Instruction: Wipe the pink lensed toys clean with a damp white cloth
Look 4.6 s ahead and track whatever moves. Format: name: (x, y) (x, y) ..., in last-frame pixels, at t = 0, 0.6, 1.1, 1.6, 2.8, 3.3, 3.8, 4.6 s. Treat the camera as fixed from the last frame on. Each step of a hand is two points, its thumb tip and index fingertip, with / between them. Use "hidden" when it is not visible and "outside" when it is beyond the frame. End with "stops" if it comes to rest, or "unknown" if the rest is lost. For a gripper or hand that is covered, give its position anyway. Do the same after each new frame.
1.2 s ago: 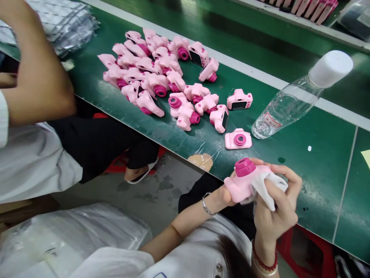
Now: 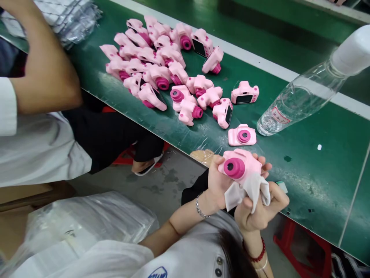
pink toy camera: (240, 166) (243, 179) (249, 178) hidden (259, 177) (256, 181) (264, 185) (259, 177)
white cloth: (250, 191) (291, 176) (267, 170) (276, 174) (287, 190) (267, 185) (292, 193) (291, 190)
left hand: (227, 156)/(253, 157) (243, 203)/(261, 157) (247, 197)/(265, 145) unknown
right hand: (250, 202)/(244, 187) (310, 177)/(288, 164) (266, 183)/(265, 160) (278, 181)/(272, 157) (310, 187)/(279, 166) (263, 199)/(254, 180) (311, 187)/(292, 172) (278, 183)/(283, 186)

